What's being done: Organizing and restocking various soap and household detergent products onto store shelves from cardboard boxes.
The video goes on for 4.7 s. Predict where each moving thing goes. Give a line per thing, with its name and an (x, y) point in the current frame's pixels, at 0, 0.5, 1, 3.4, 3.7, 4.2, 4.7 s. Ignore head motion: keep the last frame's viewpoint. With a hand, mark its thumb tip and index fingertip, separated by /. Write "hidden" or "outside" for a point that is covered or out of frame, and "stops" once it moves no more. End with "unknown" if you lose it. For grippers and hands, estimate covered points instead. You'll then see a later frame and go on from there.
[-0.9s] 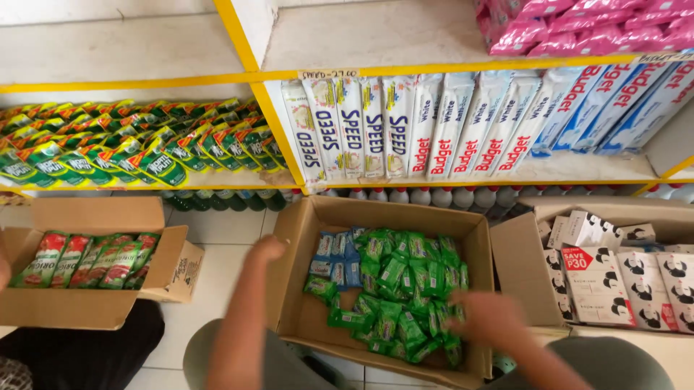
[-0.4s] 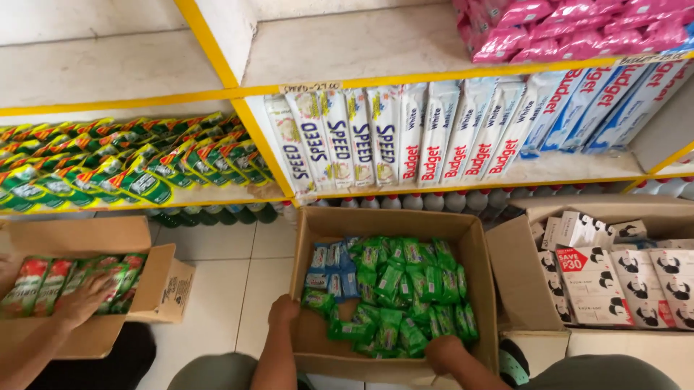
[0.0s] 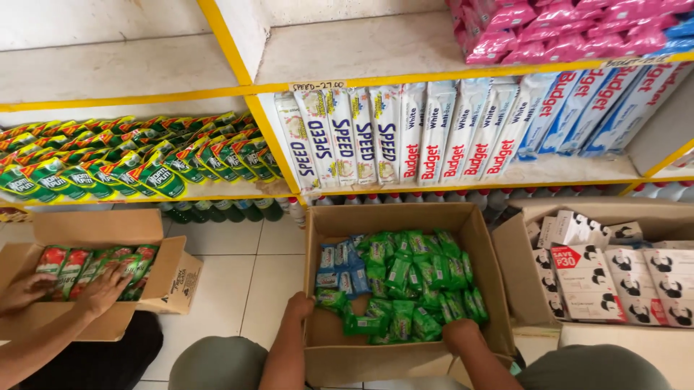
open cardboard box of green and blue soap packets: (401, 292) (399, 281) (410, 284) (431, 277) stops
left hand: (315, 296)/(305, 299) (309, 310)/(306, 310) (318, 317)/(315, 315) (384, 256)/(379, 248) (394, 299)/(391, 285) (406, 279)/(407, 279) (389, 325)/(386, 322)
right hand: (457, 353)/(460, 348) (423, 340)/(420, 332) (431, 347)/(425, 339) (433, 387)/outside (455, 304)/(455, 307) (466, 274)/(463, 272) (423, 304)/(420, 296)

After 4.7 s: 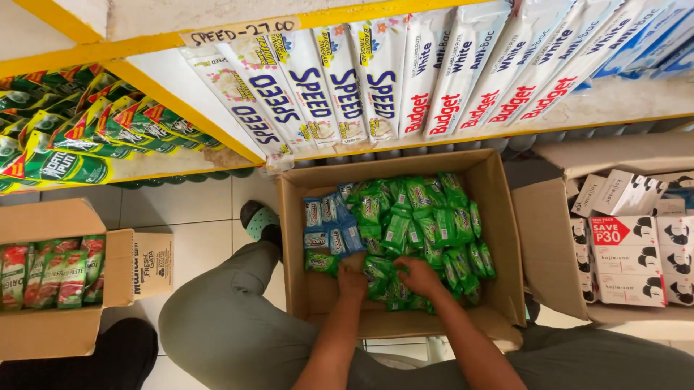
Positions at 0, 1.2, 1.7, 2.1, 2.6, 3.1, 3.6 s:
strip of green Bioderm soap packets: (383, 277) (413, 292) (404, 236) (379, 229) (359, 257) (341, 266) (372, 261)
left hand: (363, 281)/(361, 276) (393, 300)/(409, 258) (392, 251)/(387, 242) (361, 237)/(369, 199) (349, 243)/(363, 210) (290, 229)/(319, 203) (344, 245)/(332, 213)
right hand: (397, 273)/(395, 263) (437, 327)/(429, 293) (468, 275)/(474, 241) (436, 261)/(453, 247) (375, 294)/(402, 250) (386, 294)/(387, 253) (441, 271)/(437, 253)

